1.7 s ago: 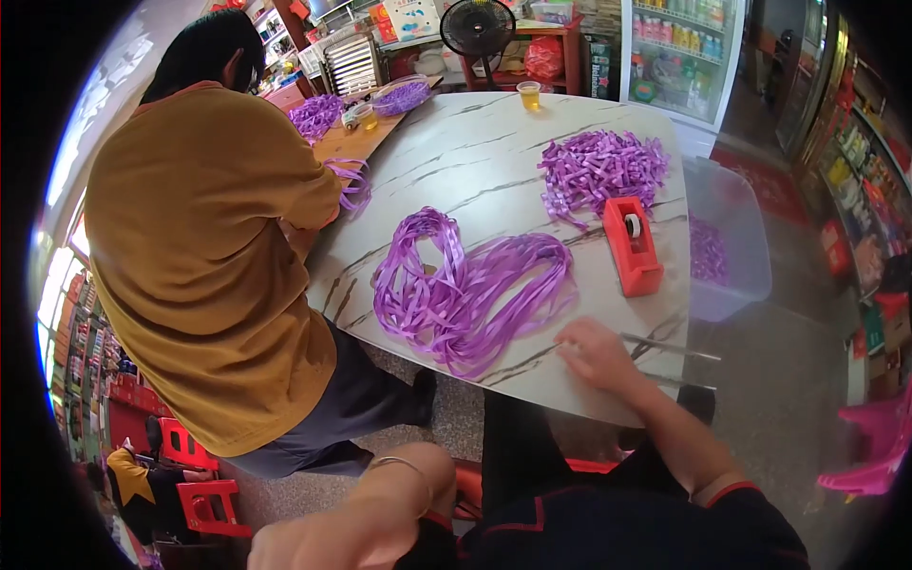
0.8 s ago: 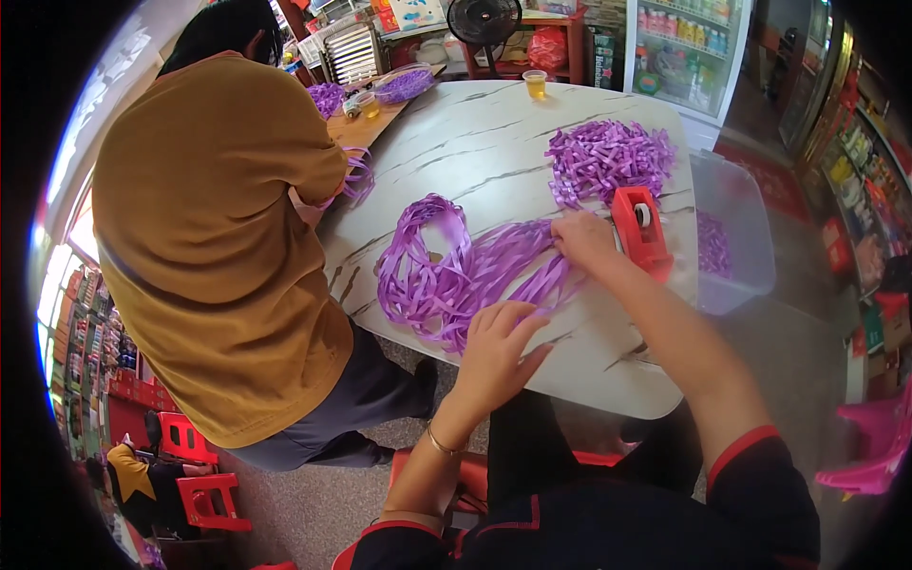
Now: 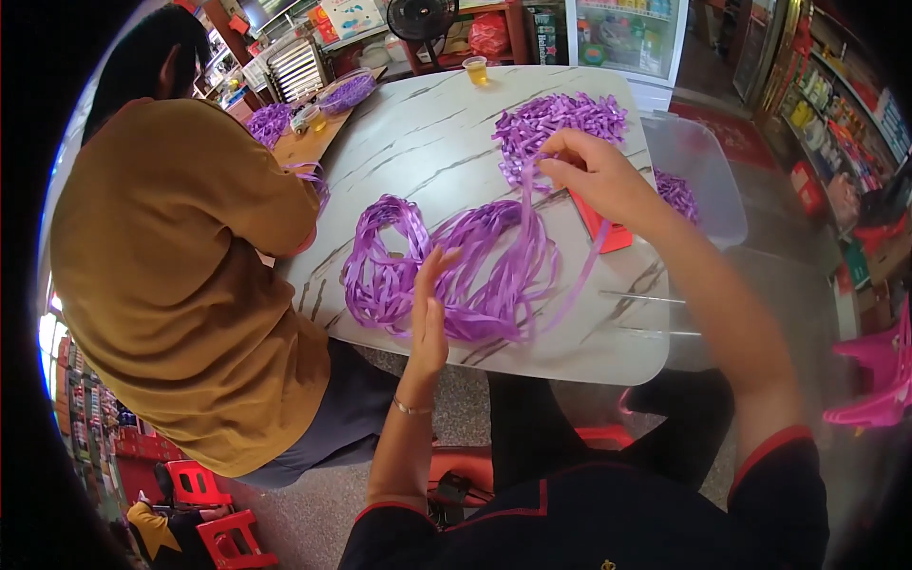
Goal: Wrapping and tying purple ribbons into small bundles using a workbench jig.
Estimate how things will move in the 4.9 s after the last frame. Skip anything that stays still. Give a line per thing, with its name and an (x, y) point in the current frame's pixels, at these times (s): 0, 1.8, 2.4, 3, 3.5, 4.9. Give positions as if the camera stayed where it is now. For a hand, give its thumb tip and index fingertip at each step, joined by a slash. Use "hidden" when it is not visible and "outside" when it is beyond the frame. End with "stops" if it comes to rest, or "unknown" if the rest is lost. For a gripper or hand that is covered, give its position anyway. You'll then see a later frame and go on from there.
purple ribbon: (549, 235) (700, 319) (699, 312) (663, 345) (642, 376) (679, 385)
left hand: (460, 306)/(466, 259) (708, 280)/(714, 288) (666, 262)/(674, 282) (620, 335)/(618, 349) (633, 352)/(628, 368) (680, 326)/(679, 322)
right hand: (549, 166)/(548, 163) (676, 374)/(663, 366) (712, 379)/(710, 369) (719, 357)/(719, 343) (677, 336)/(652, 352) (711, 364)/(703, 379)

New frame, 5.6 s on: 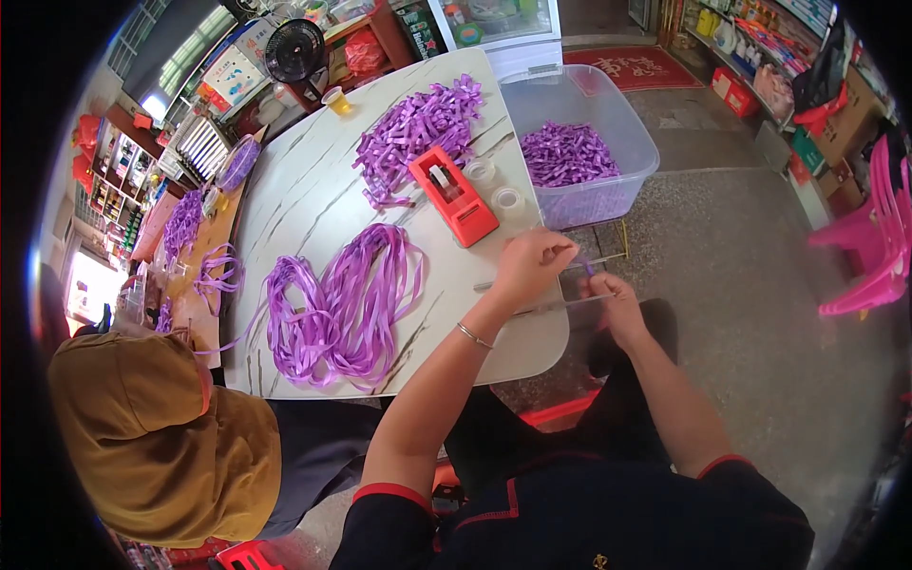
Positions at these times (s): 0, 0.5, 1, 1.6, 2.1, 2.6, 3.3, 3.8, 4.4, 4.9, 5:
purple ribbon: (586, 271) (582, 292) (598, 356) (600, 361) (607, 369) (579, 207) (583, 305) (588, 282) stops
right hand: (593, 279)/(580, 285) (588, 309)/(578, 312) (607, 445)/(602, 442) (612, 475)/(606, 463) (629, 488)/(619, 475) (590, 114)/(560, 137) (596, 340)/(583, 345) (610, 286)/(593, 285) (585, 281)/(576, 287) (588, 302)/(585, 305) (587, 305)/(584, 307)

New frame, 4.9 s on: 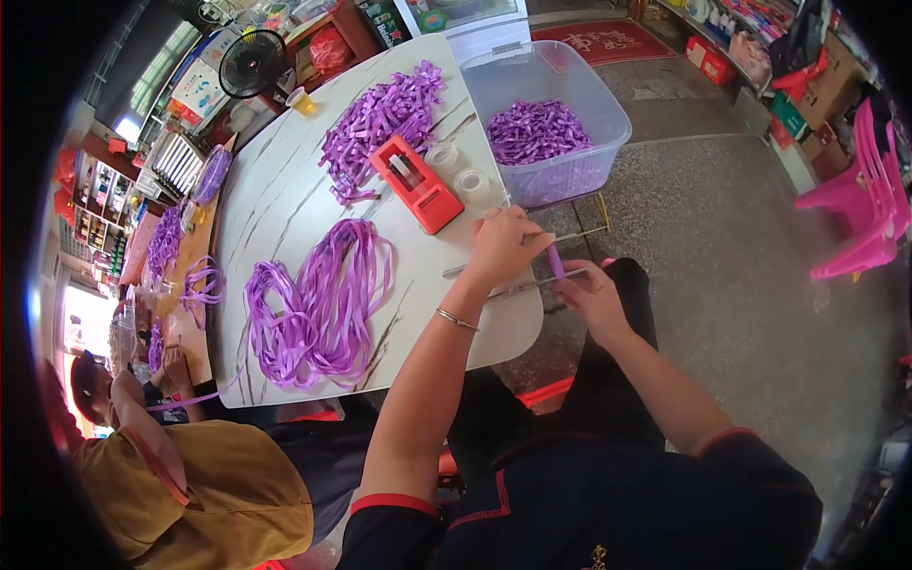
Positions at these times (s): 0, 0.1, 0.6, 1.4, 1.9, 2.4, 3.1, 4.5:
left hand: (548, 240)/(540, 238) (549, 240)/(540, 239) (546, 308)/(560, 297) (546, 296)/(561, 285) (546, 302)/(558, 284) (557, 298)/(559, 290) (555, 305)/(562, 289) (552, 304)/(561, 287)
right hand: (562, 278)/(560, 281) (562, 281)/(559, 283) (562, 285)/(562, 287) (562, 286)/(561, 290) (575, 261)/(576, 270) (428, 177)/(441, 186) (444, 204)/(454, 209) (561, 262)/(568, 253)

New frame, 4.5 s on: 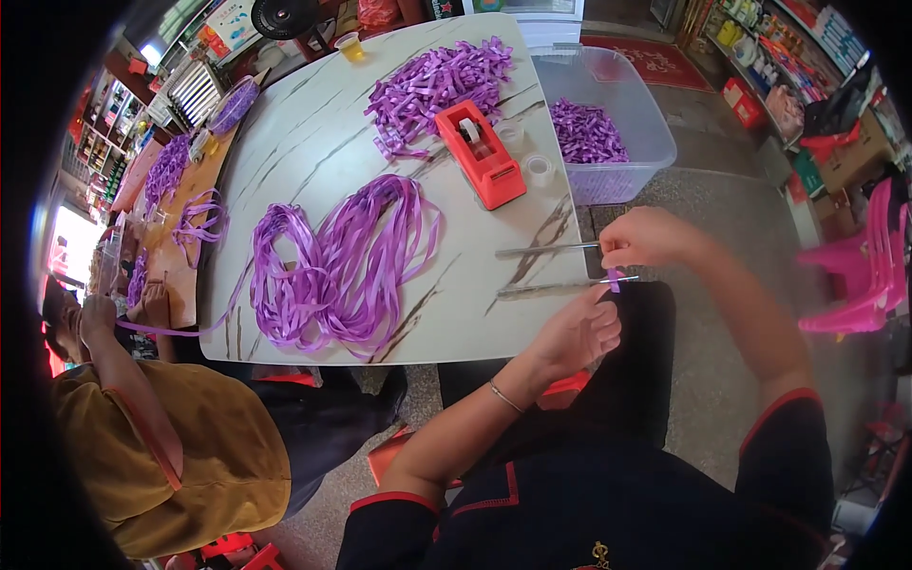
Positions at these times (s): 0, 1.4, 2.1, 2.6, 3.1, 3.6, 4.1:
right hand: (611, 267)/(616, 259) (595, 264)/(578, 260) (611, 257)/(606, 267) (615, 262)/(606, 267) (592, 266)/(582, 274) (608, 259)/(600, 272) (606, 261)/(620, 266)

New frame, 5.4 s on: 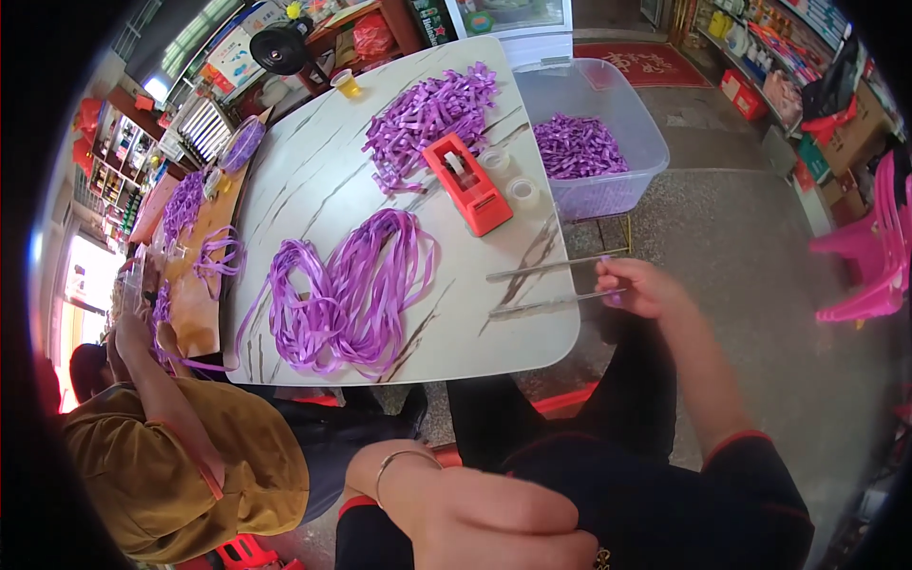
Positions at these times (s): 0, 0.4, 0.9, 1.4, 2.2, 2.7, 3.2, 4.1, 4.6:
purple ribbon: (608, 281) (648, 280) (529, 336) hidden hidden hidden hidden hidden hidden
purple ribbon: hidden hidden hidden hidden (384, 220) (310, 153) (536, 322) (546, 327) (570, 291)
left hand: (577, 538)/(581, 556) (529, 505)/(527, 518) (514, 336)/(522, 319) (368, 120)/(362, 111) (381, 223)/(379, 217) (283, 116)/(279, 108) (498, 255)/(502, 226) (534, 298)/(545, 304) (558, 252)/(566, 256)
right hand: (616, 260)/(611, 268) (646, 266)/(627, 245) (526, 335)/(496, 295) (518, 332)/(502, 314) (521, 334)/(506, 327) (515, 352)/(502, 343) (663, 450)/(654, 426) (569, 277)/(571, 291) (611, 249)/(598, 248)

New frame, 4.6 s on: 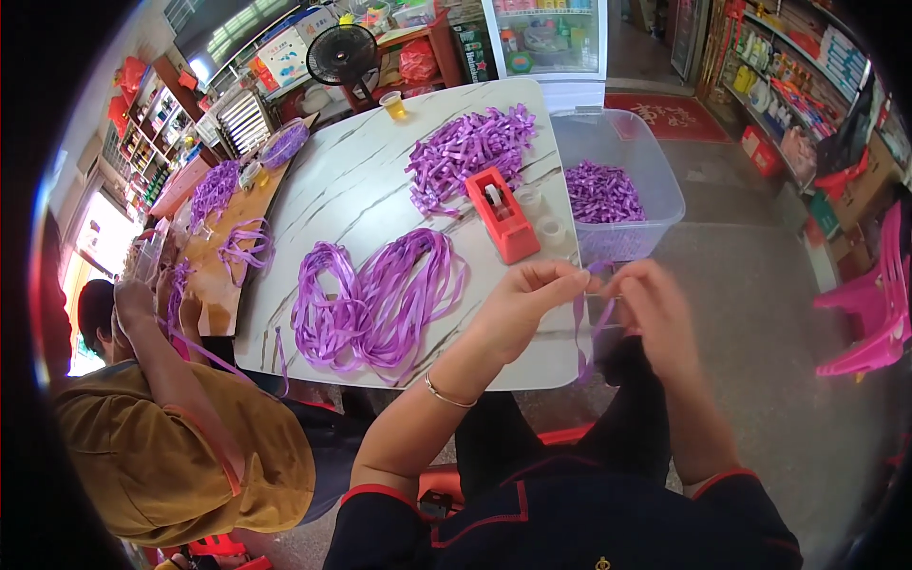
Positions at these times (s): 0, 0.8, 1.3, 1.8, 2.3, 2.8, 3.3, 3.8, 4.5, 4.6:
purple ribbon: (589, 313) (586, 291) (598, 320) (599, 333) (587, 365) (587, 374) (585, 353) (583, 367) (593, 384) (588, 385)
left hand: (582, 278)/(588, 283) (532, 225)/(549, 236) (503, 303)/(509, 319) (512, 329)/(511, 341) (539, 338)/(538, 351) (537, 342)/(544, 351) (547, 346)/(542, 337) (541, 356)/(545, 373) (562, 384)/(563, 376) (563, 387)/(565, 378)
right hand: (626, 281)/(616, 279) (609, 403)/(607, 391) (679, 332)/(678, 305) (653, 336)/(689, 271) (550, 374)/(575, 288) (566, 336)/(561, 330) (569, 340)/(571, 344) (562, 377)/(562, 342) (585, 373)/(591, 375) (589, 369)/(589, 375)

